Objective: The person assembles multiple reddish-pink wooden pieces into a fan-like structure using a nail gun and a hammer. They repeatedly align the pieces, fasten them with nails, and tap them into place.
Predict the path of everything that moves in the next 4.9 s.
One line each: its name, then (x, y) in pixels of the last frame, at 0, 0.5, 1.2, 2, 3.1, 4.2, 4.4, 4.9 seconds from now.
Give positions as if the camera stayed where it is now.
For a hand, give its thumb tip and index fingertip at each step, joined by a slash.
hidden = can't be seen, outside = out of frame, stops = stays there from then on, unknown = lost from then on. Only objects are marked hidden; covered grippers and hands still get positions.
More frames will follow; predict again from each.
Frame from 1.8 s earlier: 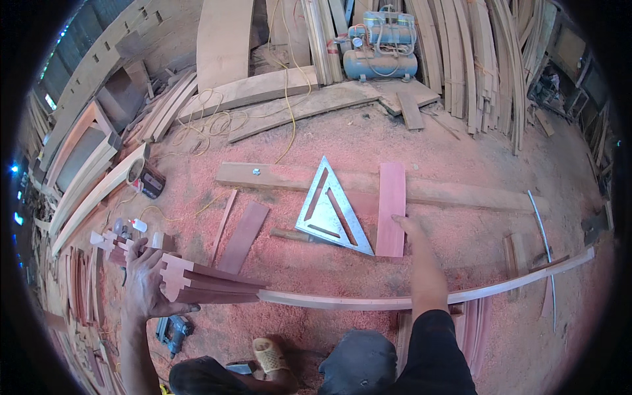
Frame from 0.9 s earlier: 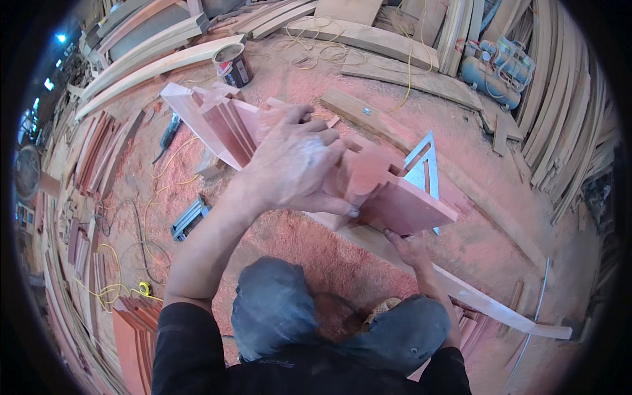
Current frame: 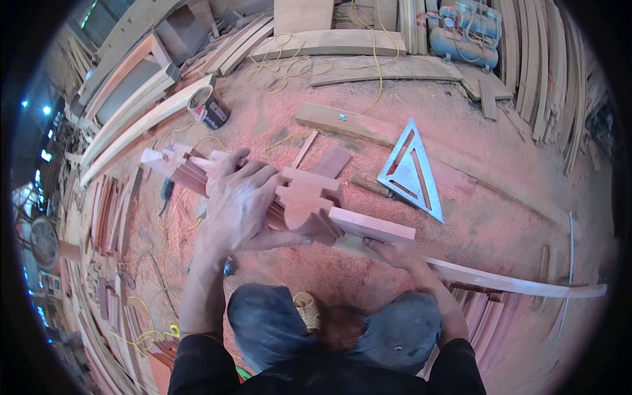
flat reddish-pink wooden panel: (371, 227) (400, 200) (419, 182) (427, 229) (386, 191) (379, 195) (376, 213) (371, 203)
left hand: (305, 236)/(280, 184) (296, 244)/(276, 183) (305, 245)/(275, 190) (306, 241)/(287, 178) (307, 242)/(281, 178) (434, 188)/(401, 151) (462, 190)/(410, 169) (355, 203)/(347, 174)
right hand: (367, 244)/(364, 232) (375, 232)/(373, 215) (379, 220)/(379, 207) (373, 239)/(370, 226) (362, 239)/(360, 223) (360, 231)/(362, 224) stops

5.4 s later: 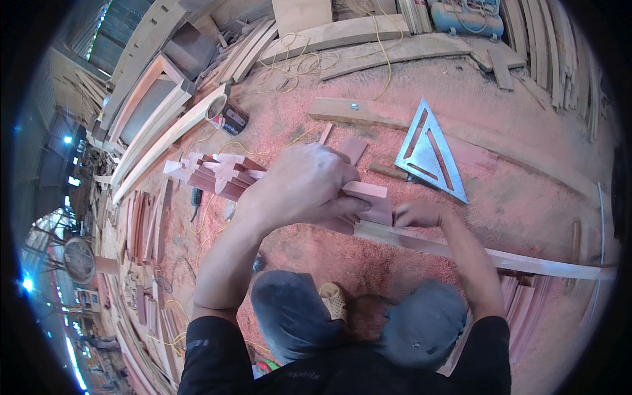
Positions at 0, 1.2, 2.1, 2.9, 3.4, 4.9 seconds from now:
flat reddish-pink wooden panel: (372, 202) (354, 259) (394, 238) (418, 214) (415, 204) (402, 204)
left hand: (354, 208)/(342, 187) (323, 228)/(333, 210) (344, 219)/(347, 206) (356, 209)/(346, 207) (360, 200)/(349, 188) (364, 195)/(352, 183)
right hand: (388, 230)/(377, 221) (367, 235)/(359, 238) (373, 226)/(364, 230) (391, 238)/(386, 226) (408, 230)/(406, 223) (397, 233)/(393, 212)

